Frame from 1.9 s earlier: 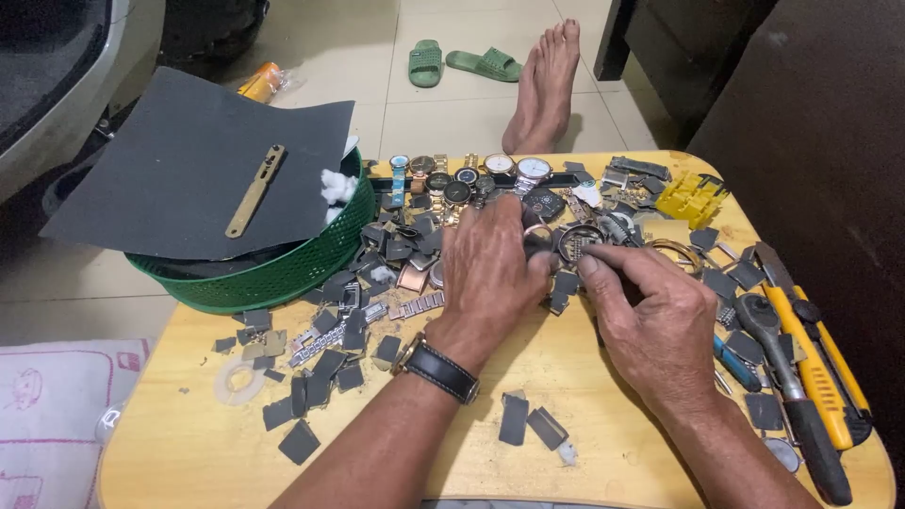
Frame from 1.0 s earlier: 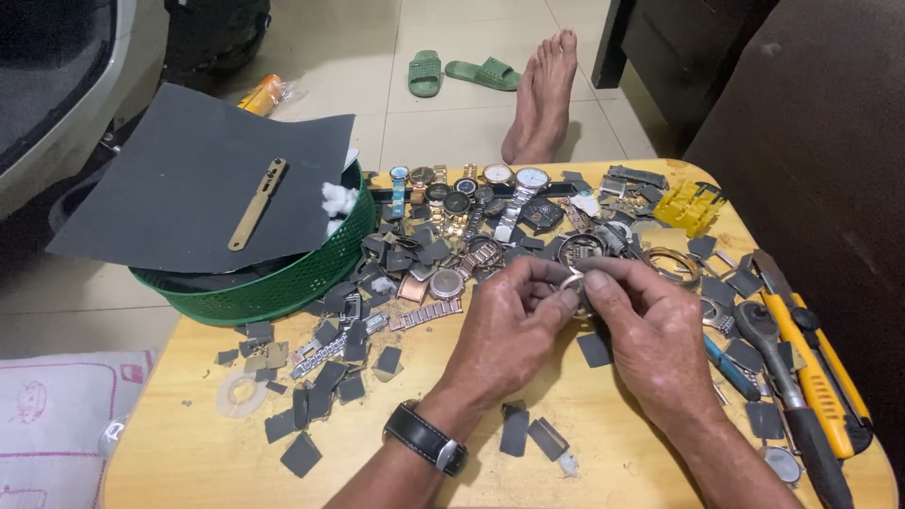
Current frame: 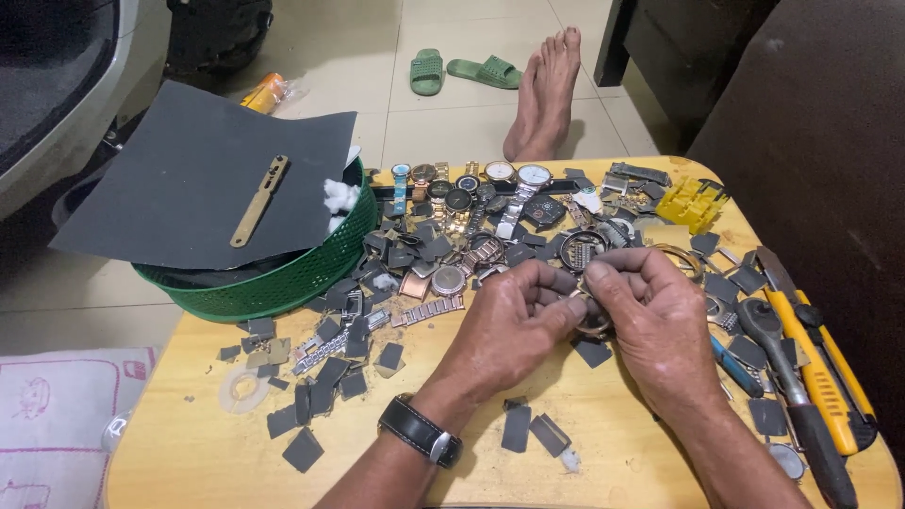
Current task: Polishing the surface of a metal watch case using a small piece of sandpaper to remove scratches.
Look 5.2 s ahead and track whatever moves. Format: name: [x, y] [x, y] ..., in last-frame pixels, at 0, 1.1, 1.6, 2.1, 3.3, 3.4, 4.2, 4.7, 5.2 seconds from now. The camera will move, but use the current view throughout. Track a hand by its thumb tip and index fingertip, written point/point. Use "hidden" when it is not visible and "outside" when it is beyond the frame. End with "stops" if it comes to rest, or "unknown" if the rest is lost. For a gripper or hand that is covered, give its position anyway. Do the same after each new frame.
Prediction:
round metal watch case: [590, 314] [562, 267] [563, 282] [591, 300] [578, 283] [590, 297] [577, 284] [583, 291] [573, 284]
small folded sandpaper piece: [585, 277] [586, 291] [594, 279] [587, 283] [592, 295] [594, 272] [591, 284] [596, 283] [574, 295]
left hand: [578, 314]/[573, 297] [551, 273]/[541, 258] [561, 288]/[546, 255] [580, 302]/[580, 279] [567, 290]/[565, 291] [572, 299]/[570, 287] [572, 293]/[546, 252] [568, 292]/[568, 278] [564, 287]/[562, 280]
right hand: [598, 280]/[598, 262] [602, 284]/[601, 256] [613, 276]/[615, 253] [601, 272]/[597, 260] [608, 286]/[609, 256] [609, 272]/[612, 254] [609, 283]/[611, 258] [608, 283]/[615, 254] [589, 294]/[602, 265]

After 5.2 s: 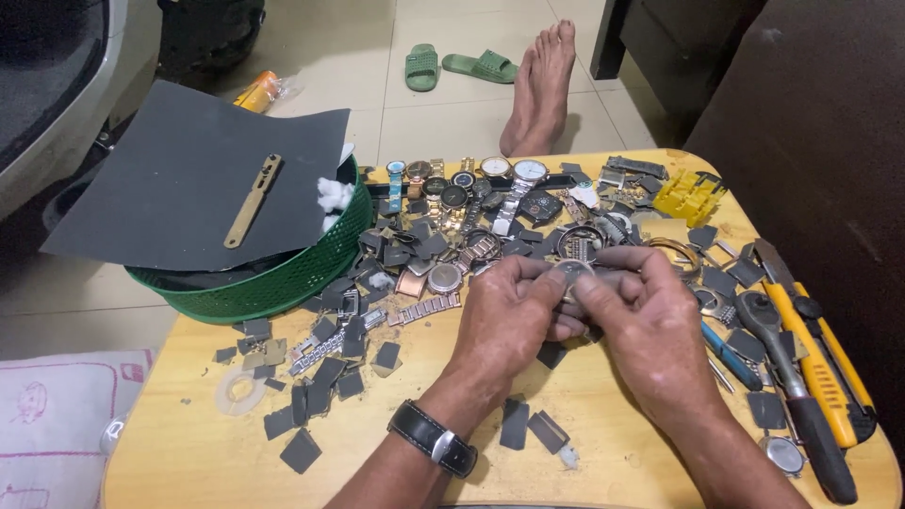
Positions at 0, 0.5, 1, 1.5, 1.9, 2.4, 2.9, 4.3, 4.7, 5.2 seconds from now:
round metal watch case: [571, 279] [579, 289] [576, 287] [574, 278] [578, 279] [580, 287] [580, 292] [588, 309] [575, 278] [580, 290]
small folded sandpaper piece: [573, 290] [584, 279] [582, 294] [577, 297] [576, 298] [585, 275] [583, 279] [586, 282] stops
left hand: [562, 281]/[560, 275] [564, 284]/[568, 278] [560, 282]/[567, 277] [557, 277]/[559, 273] [562, 278]/[564, 275] [557, 276]/[558, 276] [564, 285]/[569, 272] [570, 288]/[576, 276] [565, 276]/[562, 251] [567, 283]/[562, 271]
right hand: [587, 288]/[601, 259] [596, 274]/[601, 260] [601, 289]/[600, 265] [591, 291]/[600, 256] [592, 294]/[602, 254] [601, 268]/[613, 253] [596, 273]/[589, 266] [603, 275]/[601, 255] [601, 283]/[602, 256] [597, 285]/[596, 265]

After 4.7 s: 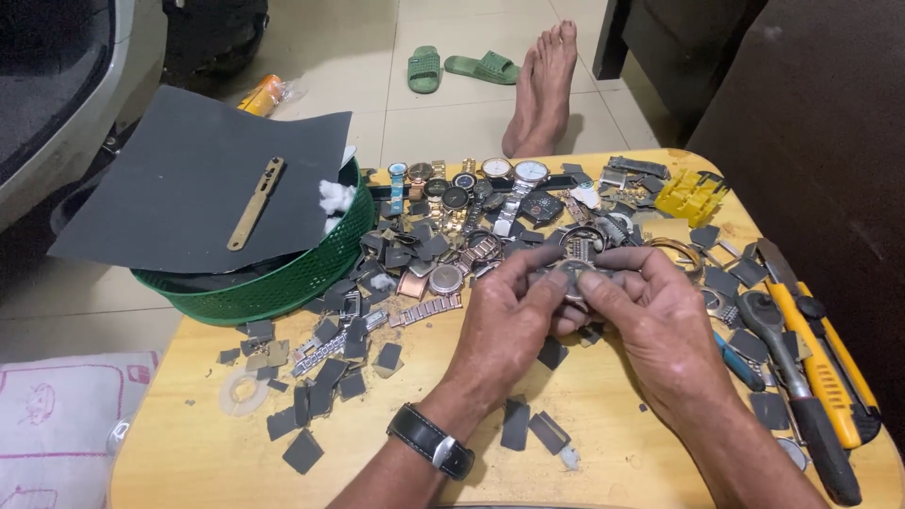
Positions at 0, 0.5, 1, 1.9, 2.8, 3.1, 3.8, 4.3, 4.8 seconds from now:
round metal watch case: [573, 279] [577, 290] [577, 285] [574, 288] [584, 313] [582, 290] [585, 315] [572, 295] [590, 299]
small folded sandpaper piece: [580, 283] [580, 286] [575, 299] [581, 285] [584, 287] [592, 284] [585, 291] [584, 299] [600, 275]
left hand: [562, 277]/[559, 251] [564, 283]/[559, 271] [562, 283]/[554, 269] [559, 280]/[555, 267] [564, 291]/[585, 281] [570, 293]/[562, 269] [568, 299]/[579, 281] [557, 288]/[554, 250] [584, 300]/[588, 294]

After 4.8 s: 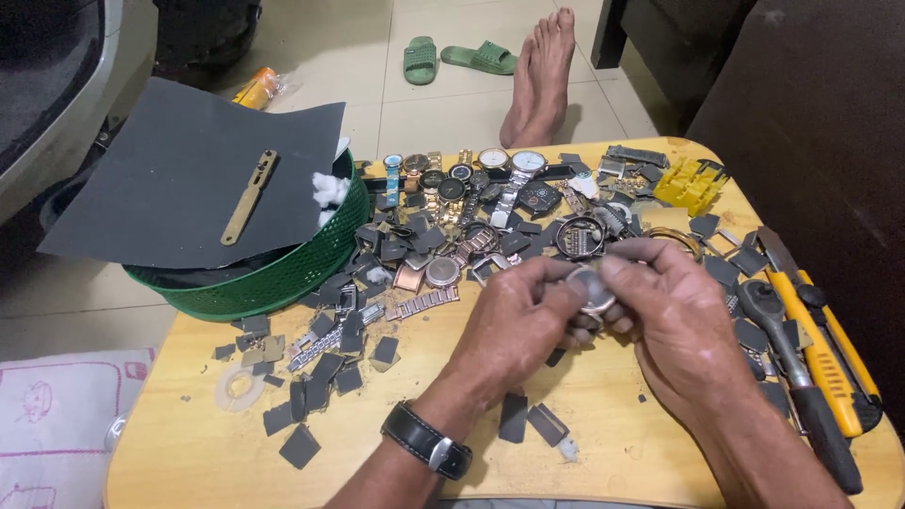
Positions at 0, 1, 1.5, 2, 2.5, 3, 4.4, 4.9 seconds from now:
round metal watch case: [590, 290] [583, 293] [594, 294] [594, 294] [580, 285] [578, 276] [572, 283] [586, 305]
small folded sandpaper piece: [600, 266] [593, 286] [595, 269] [597, 274] [587, 282] [577, 295] [577, 295] [585, 274]
left hand: [583, 291]/[587, 285] [566, 276]/[577, 287] [577, 283]/[580, 289] [579, 297]/[584, 282] [568, 280]/[569, 271] [560, 277]/[562, 267] [557, 280]/[563, 275] [566, 288]/[574, 291]
right hand: [615, 274]/[613, 249] [611, 280]/[605, 259] [614, 265]/[610, 249] [613, 275]/[607, 261] [607, 274]/[606, 252] [593, 287]/[599, 252] [593, 289]/[587, 266] [601, 265]/[591, 269]

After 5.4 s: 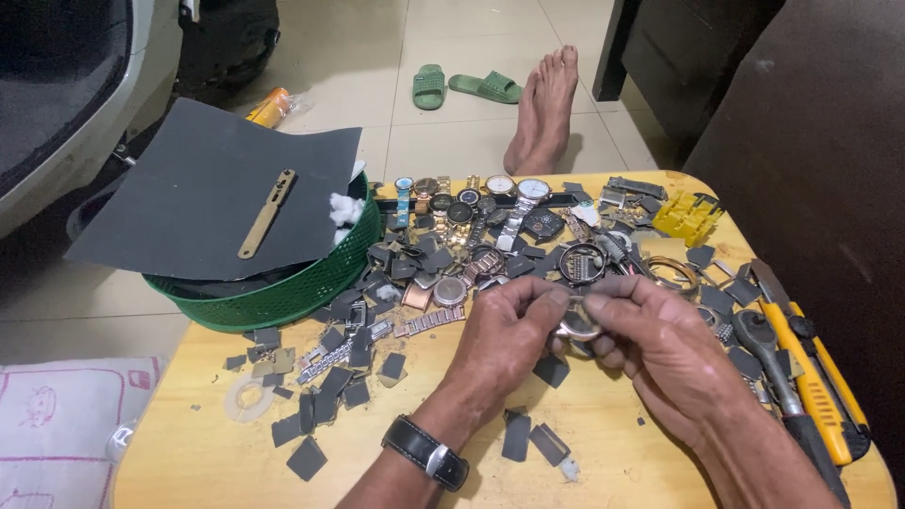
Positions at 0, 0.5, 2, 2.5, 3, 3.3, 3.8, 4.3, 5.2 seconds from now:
round metal watch case: [580, 321] [579, 323] [580, 306] [581, 324] [585, 333] [589, 336] [573, 305] [588, 307] [591, 322]
small folded sandpaper piece: [584, 308] [583, 317] [592, 297] [582, 305] [567, 302] [572, 302] [581, 321] [597, 297] [600, 290]
left hand: [562, 303]/[572, 305] [569, 315]/[575, 311] [563, 303]/[571, 291] [567, 315]/[578, 303] [565, 327]/[570, 299] [571, 338]/[574, 300] [567, 314]/[563, 269] [580, 313]/[575, 294] [572, 313]/[584, 312]
right hand: [596, 303]/[589, 294] [601, 312]/[593, 292] [607, 291]/[597, 281] [595, 294]/[584, 299] [579, 300]/[581, 322] [579, 296]/[586, 323] [597, 311]/[595, 282] [614, 295]/[607, 283] [619, 288]/[607, 278]

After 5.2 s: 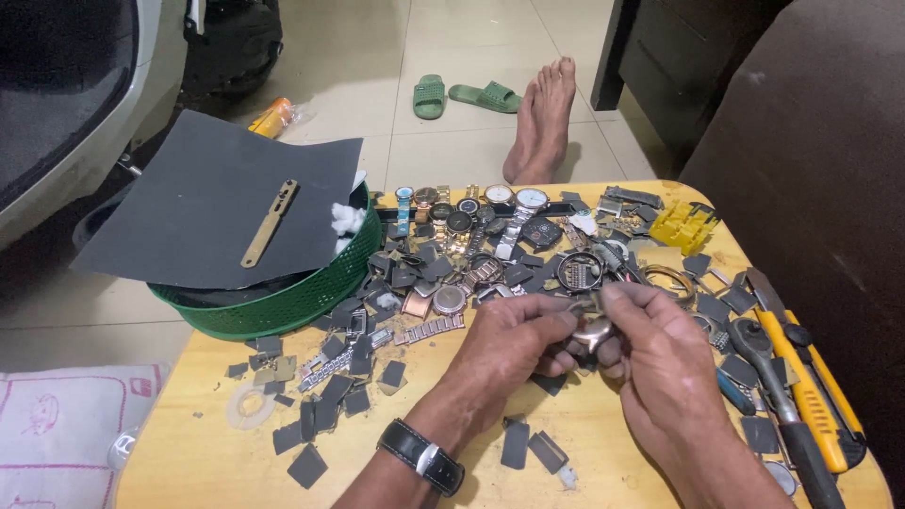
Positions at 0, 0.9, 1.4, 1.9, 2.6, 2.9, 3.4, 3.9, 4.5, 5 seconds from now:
round metal watch case: [590, 329] [589, 332] [585, 327] [582, 327] [576, 331] [572, 339] [574, 343] [576, 340] [579, 345] [582, 347]
small folded sandpaper piece: [598, 298] [595, 305] [599, 302] [595, 303] [599, 297] [589, 303] [572, 306] [578, 307] [567, 309] [571, 313]
left hand: [570, 321]/[583, 320] [569, 319]/[586, 318] [565, 317]/[581, 315] [572, 328]/[577, 320] [568, 322]/[574, 322] [567, 330]/[575, 334] [566, 331]/[574, 333] [567, 329]/[563, 312] [568, 332]/[556, 300] [573, 339]/[566, 312]
right hand: [616, 296]/[605, 286] [609, 297]/[601, 294] [613, 301]/[604, 288] [609, 303]/[602, 293] [605, 302]/[615, 287] [605, 309]/[607, 288] [590, 317]/[585, 296] [599, 313]/[593, 291] [597, 316]/[581, 311] [592, 311]/[585, 304]

